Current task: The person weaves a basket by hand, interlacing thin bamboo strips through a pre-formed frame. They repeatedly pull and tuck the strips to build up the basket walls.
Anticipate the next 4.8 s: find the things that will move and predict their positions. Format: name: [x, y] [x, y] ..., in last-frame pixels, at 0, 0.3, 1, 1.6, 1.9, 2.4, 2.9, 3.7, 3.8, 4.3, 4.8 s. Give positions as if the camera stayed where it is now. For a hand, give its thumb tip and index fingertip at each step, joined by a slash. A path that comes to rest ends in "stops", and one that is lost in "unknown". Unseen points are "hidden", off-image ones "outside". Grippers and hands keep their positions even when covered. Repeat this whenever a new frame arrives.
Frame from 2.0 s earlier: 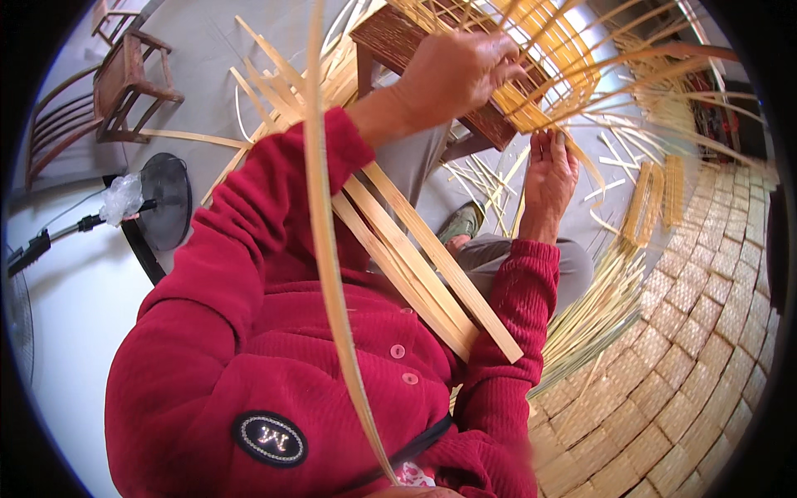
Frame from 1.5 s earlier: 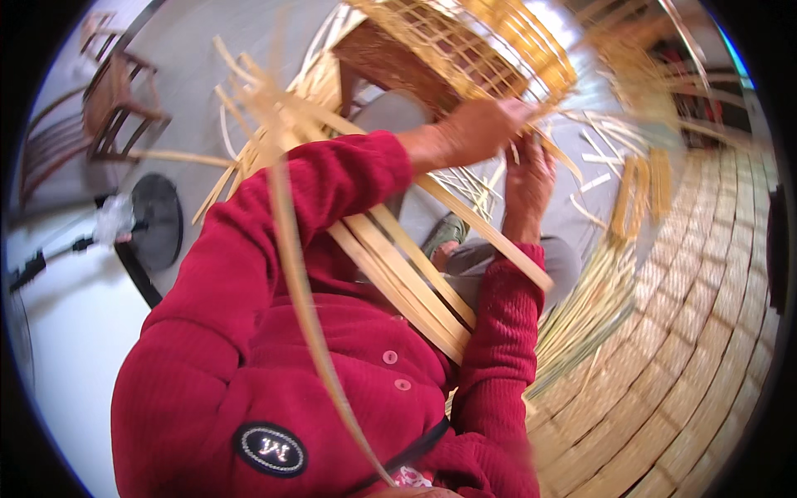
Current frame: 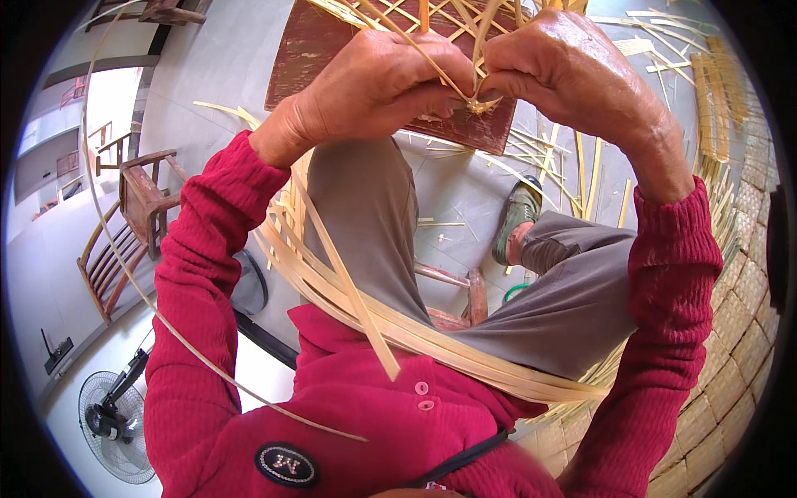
partly woven bamboo basket: [442, 19] [445, 5] outside outside outside outside outside outside outside outside [453, 10]
long flat bamboo weaving strip: hidden hidden [559, 76] [595, 201] [597, 251] [590, 227] [595, 224] [715, 155] [681, 114] [615, 52] [635, 115]
left hand: [448, 103]/[463, 83] [450, 87]/[458, 58] [435, 87]/[436, 76] [459, 79]/[453, 70] [472, 76]/[461, 67] [466, 70]/[461, 67] [462, 66]/[459, 66] [475, 65]/[476, 56] [470, 66]/[472, 55] [427, 58]/[422, 62] [382, 85]/[385, 80]
right hand: [484, 84]/[503, 74] [479, 69]/[498, 66] [523, 121]/[521, 95] [539, 33]/[509, 12] [475, 71]/[479, 27] [578, 49]/outside [659, 88]/[630, 78] [665, 127]/[648, 108] [642, 160]/[634, 151] [630, 93]/[615, 79] [609, 93]/[601, 77]

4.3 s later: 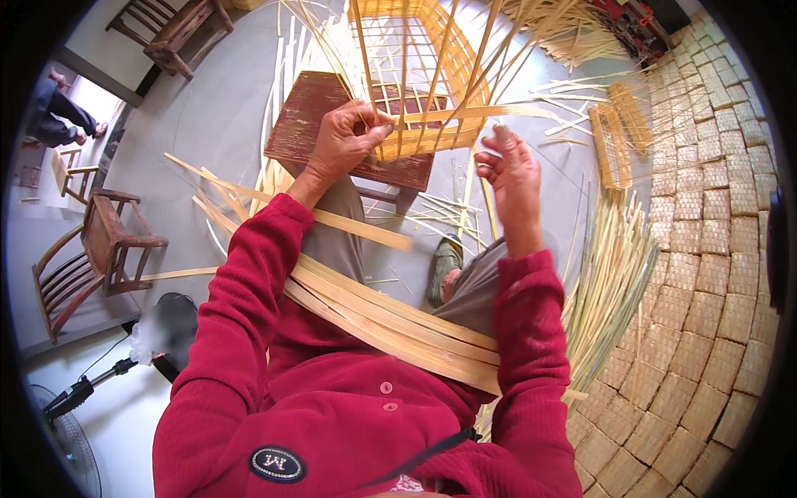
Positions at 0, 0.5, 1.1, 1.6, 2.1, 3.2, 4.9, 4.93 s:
partly woven bamboo basket: [417, 77] [403, 99] [388, 86] [392, 76] [387, 76] [397, 81] [377, 112] [374, 115]
long flat bamboo weaving strip: [492, 112] [507, 145] [498, 144] [499, 152] [494, 190] [524, 183] hidden hidden
left hand: [386, 127]/[383, 129] [358, 142]/[360, 139] [331, 151]/[318, 113] [427, 142]/[433, 132] [431, 146]/[429, 140] [444, 135]/[438, 131] [381, 157]/[389, 144] [379, 157]/[386, 143]
right hand: [499, 131]/[494, 129] [493, 139]/[487, 131] [478, 141]/[472, 133] [467, 152]/[467, 140] [487, 131]/[474, 124] [494, 155]/[478, 152] [402, 142]/[420, 139] [398, 141]/[416, 138]

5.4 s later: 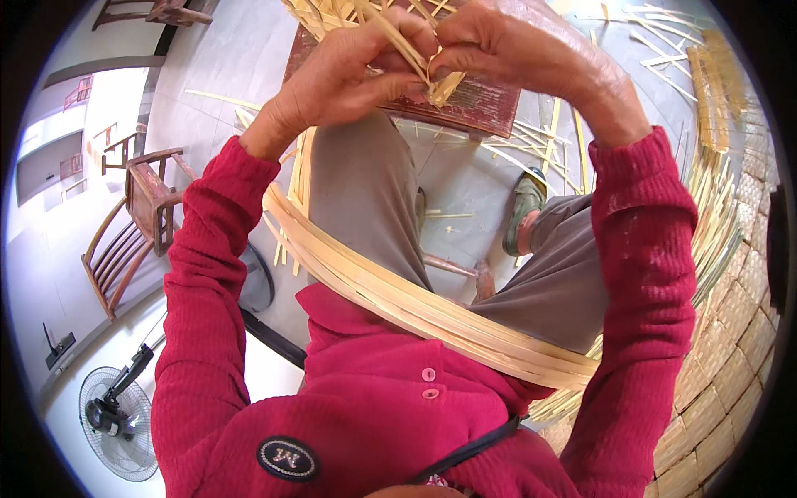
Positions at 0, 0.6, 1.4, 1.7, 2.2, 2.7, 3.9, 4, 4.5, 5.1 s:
partly woven bamboo basket: [398, 19] outside outside outside outside outside outside outside outside outside
long flat bamboo weaving strip: hidden [585, 39] [614, 155] [606, 203] [620, 211] [637, 190] [606, 24] [573, 39] [615, 47] [627, 48]
left hand: [420, 81]/[425, 51] [428, 56]/[421, 51] [455, 38]/[444, 35] [458, 36]/[447, 33] [455, 38]/[444, 32] [460, 34]/[455, 29] [417, 25]/[412, 25] [406, 28]/[399, 27] [363, 35]/[357, 39] [335, 61]/[333, 46]
right hand: [438, 61]/[464, 52] [507, 74]/[492, 61] [514, 9]/outside [577, 15]/[550, 24] [578, 7]/outside [621, 93]/[611, 77] [758, 268]/[750, 142] [687, 136]/[638, 74] [590, 17]/[579, 16] [576, 14]/[565, 14]

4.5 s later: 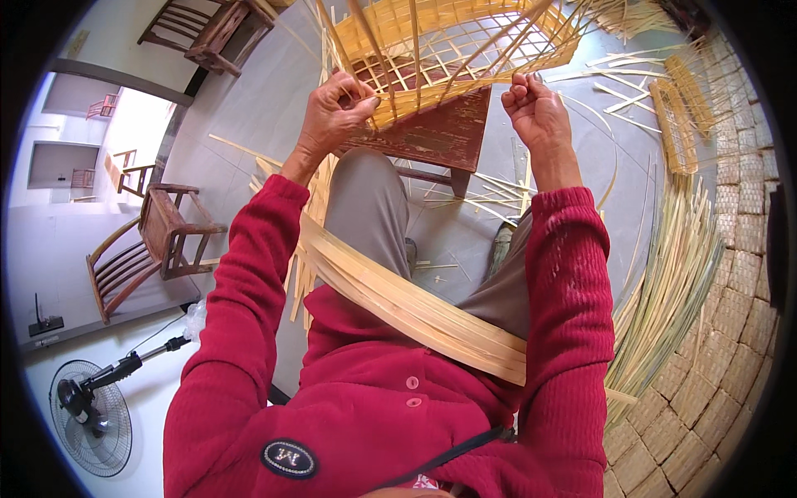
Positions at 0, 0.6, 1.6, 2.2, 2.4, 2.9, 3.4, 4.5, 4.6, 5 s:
partly woven bamboo basket: [448, 50] [438, 55] [407, 59] [410, 65] [402, 74] [399, 72] [404, 72] [416, 48] [418, 56] [426, 60]
long flat bamboo weaving strip: [548, 90] [552, 86] [532, 99] [537, 99] [487, 106] [505, 111] [505, 105] [555, 137] [580, 156] [537, 105]
left hand: [373, 99]/[368, 102] [352, 117]/[352, 105] [338, 122]/[319, 91] [331, 115]/[334, 106] [318, 123]/[318, 110] [343, 130]/[334, 116] [345, 127]/[333, 118] [426, 106]/[424, 101] [431, 101]/[430, 98] [437, 104]/[444, 85]
right hand: [532, 73]/[523, 74] [520, 72]/[512, 74] [490, 88]/[483, 93] [478, 89]/[470, 94] [465, 105]/[458, 109] [462, 103]/[457, 108] [464, 102]/[456, 108] [444, 105]/[441, 86] [451, 103]/[450, 92] [446, 116]/[457, 95]

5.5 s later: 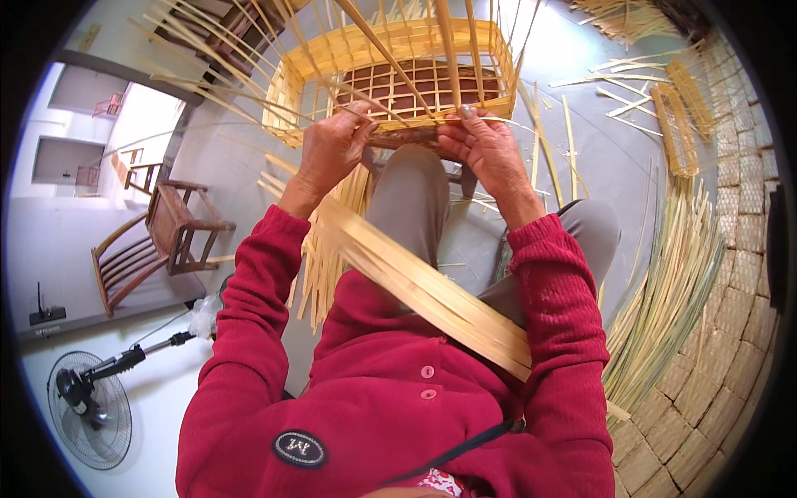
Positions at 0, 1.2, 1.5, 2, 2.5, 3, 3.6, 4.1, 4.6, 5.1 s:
partly woven bamboo basket: [396, 81] [365, 71] [370, 71] [377, 74] [383, 62] [389, 71] [407, 92] [399, 82] [392, 89] [387, 79]
long flat bamboo weaving strip: [511, 122] [554, 238] [551, 233] [594, 164] [568, 184] [470, 118] [512, 129] [550, 142] [556, 117] [534, 92]
left hand: [375, 124]/[378, 100] [434, 112]/[431, 108] [435, 114]/[430, 112] [432, 85]/[430, 86] [427, 97]/[437, 84] [368, 97]/[377, 80] [354, 128]/[347, 104] [436, 114]/[431, 106] [423, 132]/[423, 123] [407, 133]/[403, 124]
right hand: [472, 105]/[467, 109] [430, 103]/[435, 79] [496, 78]/[491, 62] [536, 96]/[523, 89] [515, 91]/[497, 77] [485, 122]/[493, 99] [468, 120]/[455, 111] [456, 111]/[456, 109] [433, 123]/[460, 120] [421, 121]/[442, 115]

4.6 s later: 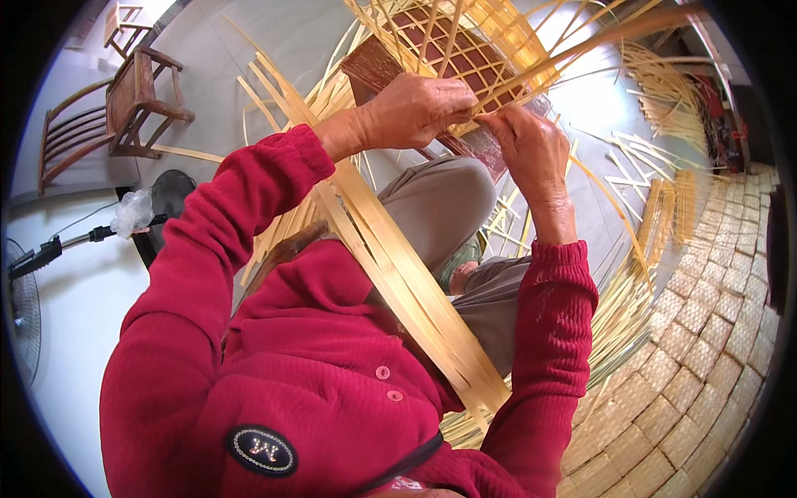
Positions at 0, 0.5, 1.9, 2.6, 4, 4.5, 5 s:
partly woven bamboo basket: [455, 56] [457, 43] [440, 14] [461, 27] [485, 29] [485, 28] [476, 28]
long flat bamboo weaving strip: [598, 184] [593, 151] [522, 317] [529, 289] [603, 220] [594, 208] [649, 156]
left hand: [461, 117]/[466, 109] [444, 110]/[444, 98] [448, 106]/[441, 93] [448, 101]/[445, 91] [442, 100]/[439, 96] stops
right hand: [477, 115]/[502, 126] [466, 106]/[490, 112] [462, 108]/[465, 103] [538, 94]/[530, 100] [624, 175]/[588, 160] [625, 183]/[591, 175] [593, 195]/[573, 170]

